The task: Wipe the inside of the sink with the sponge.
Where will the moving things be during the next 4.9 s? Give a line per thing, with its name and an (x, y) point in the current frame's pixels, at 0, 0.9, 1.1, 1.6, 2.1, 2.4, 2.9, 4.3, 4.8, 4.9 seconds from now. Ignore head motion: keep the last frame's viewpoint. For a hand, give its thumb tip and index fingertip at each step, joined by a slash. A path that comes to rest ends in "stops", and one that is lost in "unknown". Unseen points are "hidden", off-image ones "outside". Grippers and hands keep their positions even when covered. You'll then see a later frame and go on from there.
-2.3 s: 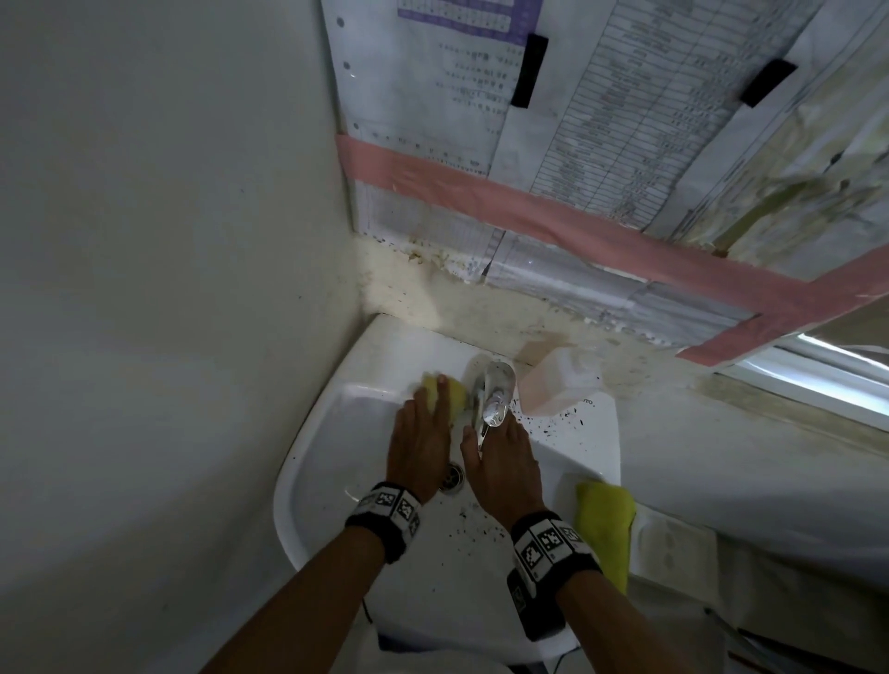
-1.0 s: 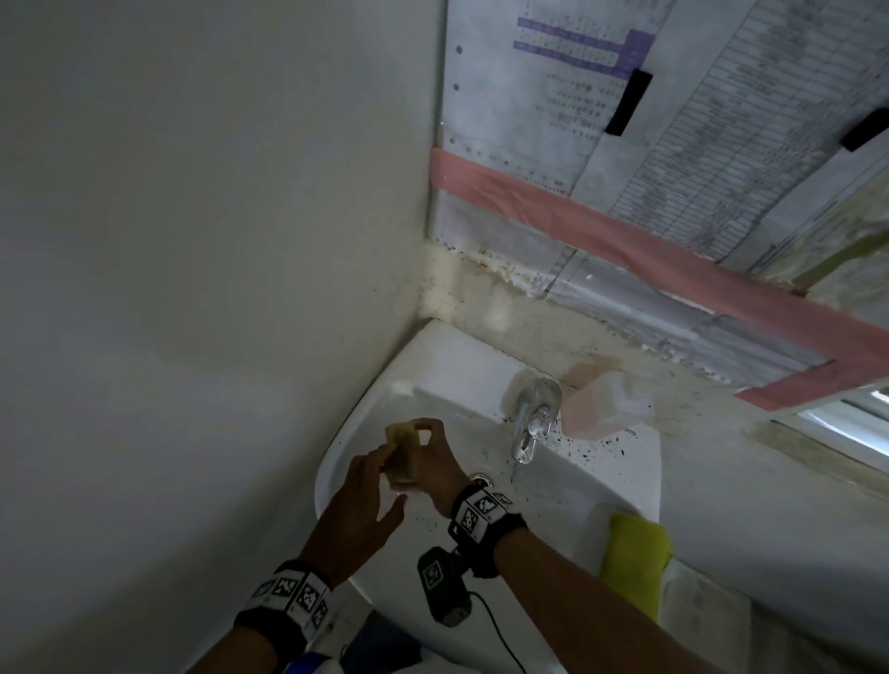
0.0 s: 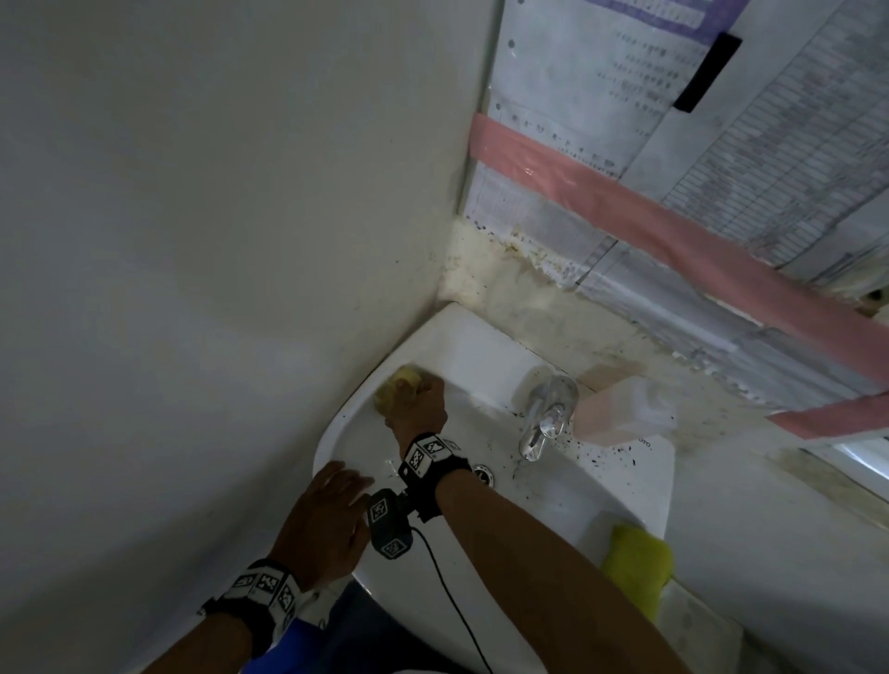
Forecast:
yellow sponge: (397, 388) (379, 409) (400, 397) (419, 413) (408, 412) (416, 419) (437, 425) (458, 443) (437, 422) (444, 422)
left hand: (364, 518)/(370, 502) (363, 536)/(367, 517) (364, 522)/(370, 512) (363, 522)/(369, 518) stops
right hand: (404, 377)/(409, 386) (391, 407)/(395, 413) (404, 392)/(411, 399) (395, 408)/(419, 420) (398, 413)/(421, 419) (408, 417)/(431, 424) (420, 417)/(436, 432) (439, 445)/(438, 451) (432, 421)/(429, 438) (435, 419)/(431, 432)

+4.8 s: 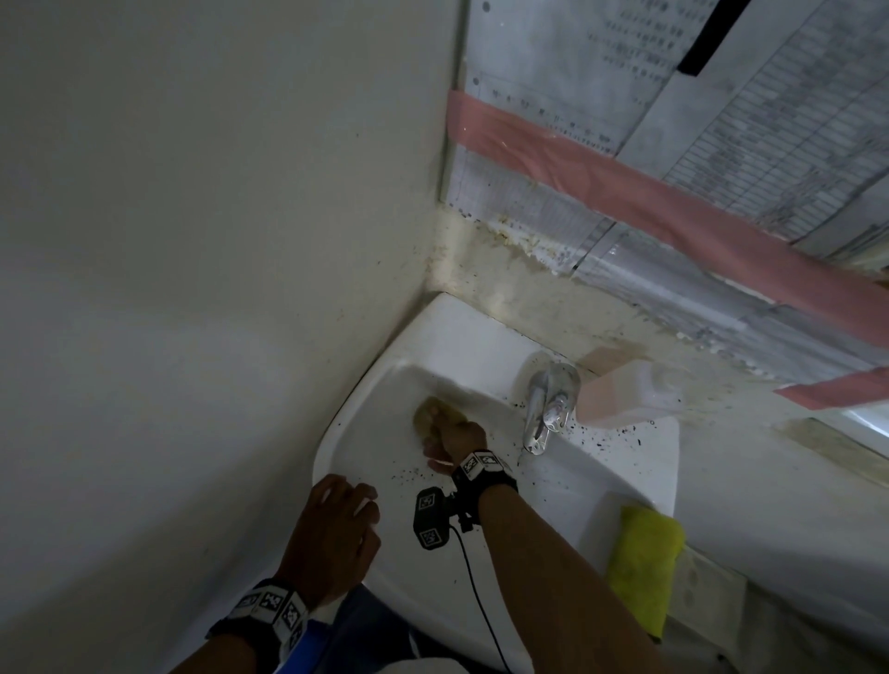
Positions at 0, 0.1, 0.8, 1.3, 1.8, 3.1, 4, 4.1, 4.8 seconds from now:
yellow sponge: (436, 418) (444, 418) (399, 394) (414, 418) (381, 417) (394, 427) (399, 436) (394, 437) (411, 443)
left hand: (371, 526)/(372, 528) (371, 526)/(372, 528) (369, 522)/(373, 528) (370, 523)/(373, 529) (368, 523)/(372, 529) (373, 529)/(375, 523) (387, 563)/(384, 498) stops
right hand: (431, 418)/(430, 436) (434, 415)/(431, 429) (405, 388)/(402, 411) (403, 408)/(407, 426) (384, 420)/(390, 431) (392, 421)/(396, 442) (394, 428)/(407, 447) (389, 426)/(404, 448) (416, 487)/(420, 427)

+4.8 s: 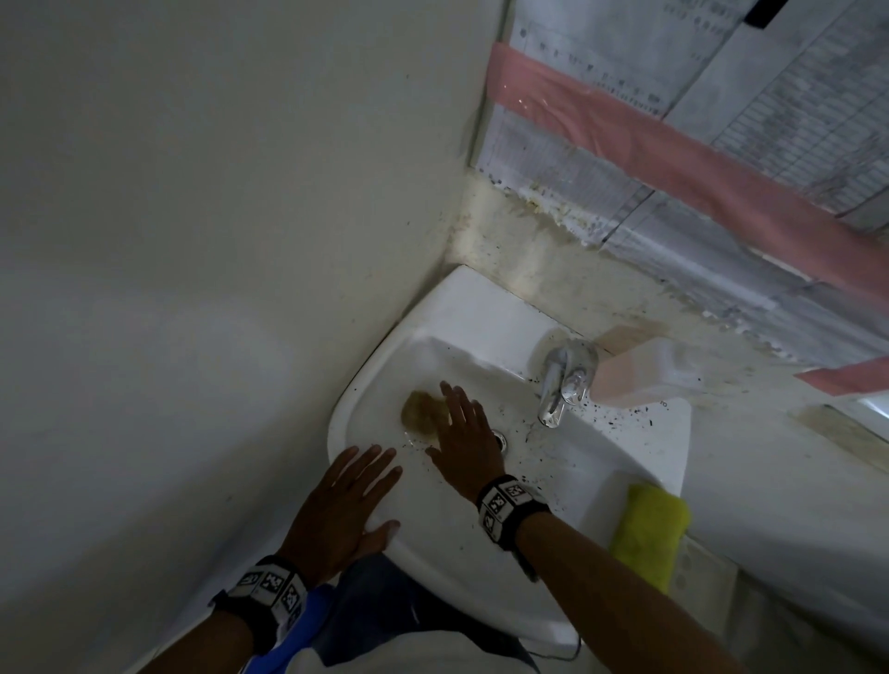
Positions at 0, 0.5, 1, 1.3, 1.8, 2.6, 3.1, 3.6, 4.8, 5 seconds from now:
yellow sponge: (424, 413) (414, 411) (456, 430) (409, 406) (450, 435) (428, 423) (461, 430) (453, 428) (419, 419) (432, 447)
right hand: (426, 456)/(433, 398) (426, 434)/(411, 404) (467, 444)/(452, 423) (420, 425)/(406, 403) (460, 448)/(449, 429) (422, 479)/(423, 419) (431, 475)/(443, 424) (431, 483)/(433, 430) (403, 468)/(409, 417) (420, 488)/(416, 444)

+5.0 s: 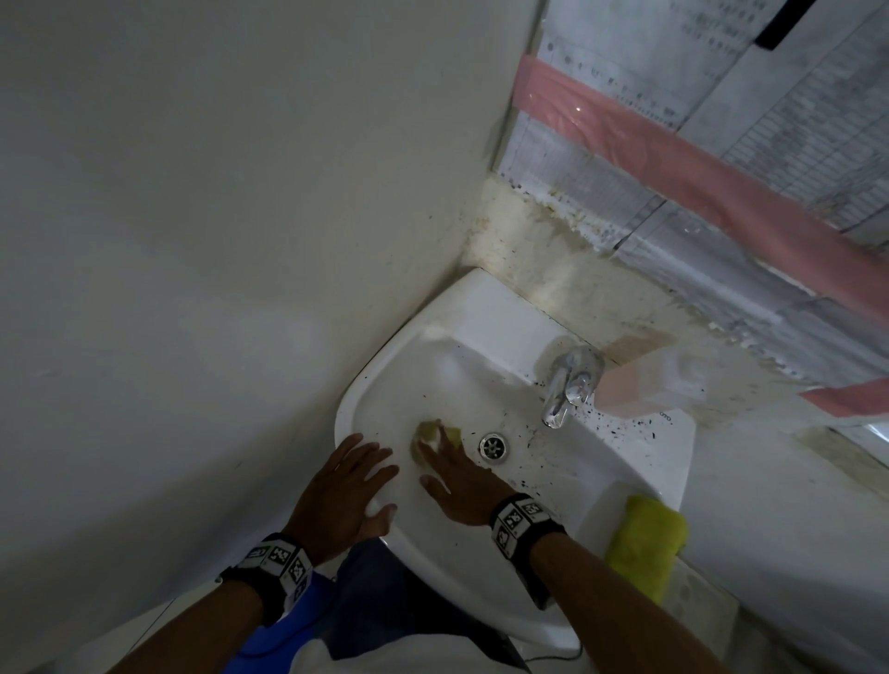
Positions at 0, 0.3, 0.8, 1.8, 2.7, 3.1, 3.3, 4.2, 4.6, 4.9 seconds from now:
yellow sponge: (435, 441) (451, 410) (464, 425) (431, 407) (385, 412) (386, 436) (382, 431) (393, 480) (394, 487) (387, 466)
left hand: (396, 503)/(392, 472) (394, 503)/(391, 473) (394, 503)/(393, 471) (396, 505)/(394, 471) (404, 509)/(372, 420) stops
right hand: (420, 480)/(419, 437) (425, 447)/(435, 409) (441, 465)/(446, 429) (438, 427)/(429, 394) (386, 424)/(381, 395) (382, 437)/(377, 412) (380, 438)/(379, 414) (389, 476)/(385, 452) (392, 482)/(388, 461) (383, 467)/(383, 447)

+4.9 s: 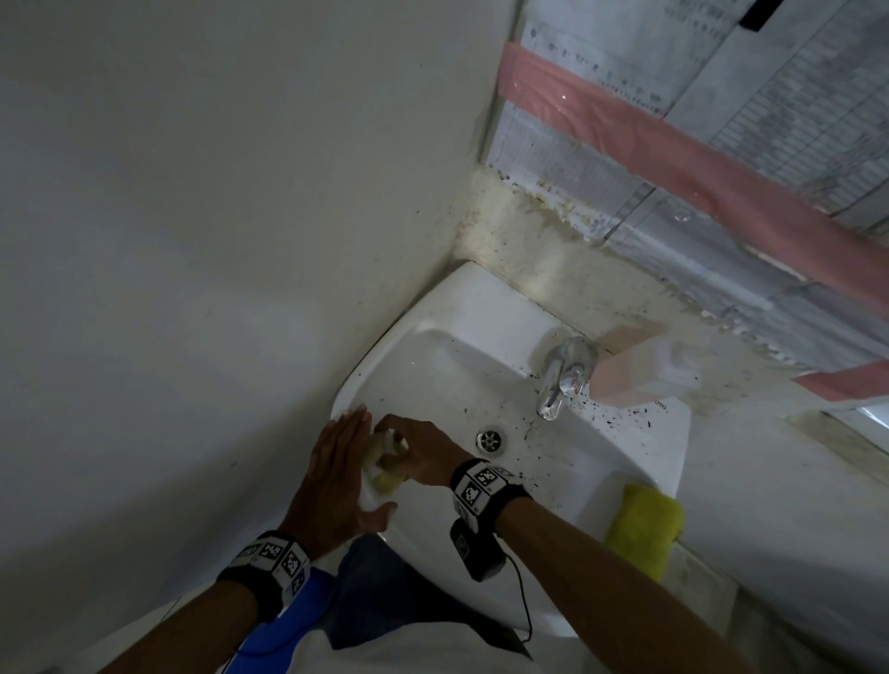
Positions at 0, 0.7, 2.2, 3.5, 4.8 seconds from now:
yellow sponge: (383, 463) (394, 478) (413, 497) (398, 437) (431, 426)
left hand: (404, 505)/(367, 420) (401, 510)/(372, 420) (399, 508)/(375, 426) (398, 508)/(374, 429) (395, 480)/(398, 453)
right hand: (379, 464)/(379, 445) (395, 479)/(390, 459) (407, 489)/(410, 472) (398, 444)/(411, 413) (433, 433)/(439, 407)

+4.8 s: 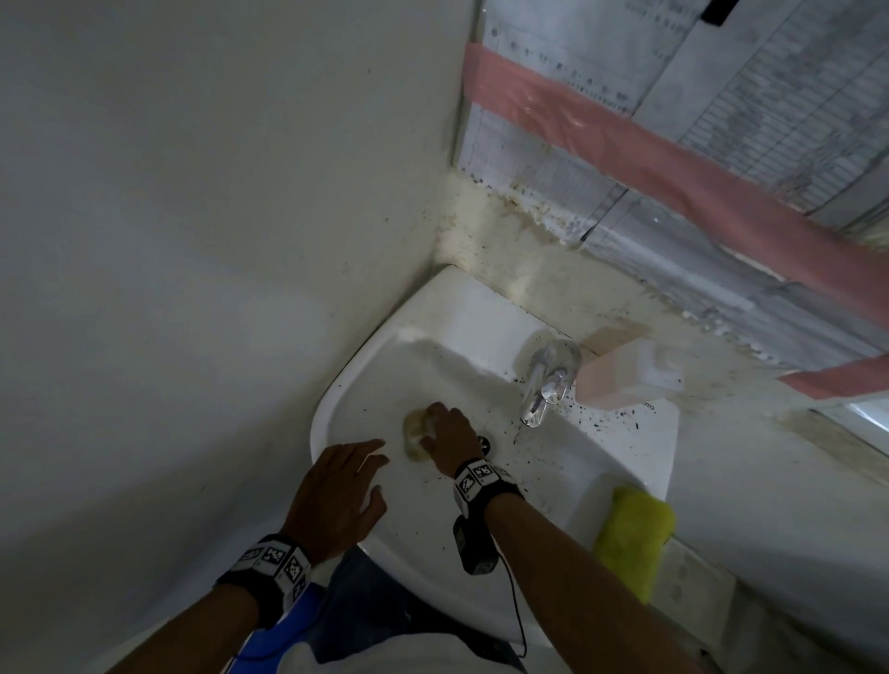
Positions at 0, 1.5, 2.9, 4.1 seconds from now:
yellow sponge: (418, 434) (398, 465) (436, 498) (477, 445)
right hand: (420, 440)/(426, 413) (408, 465)/(414, 451) (446, 489)/(441, 464) (493, 445)/(491, 440)

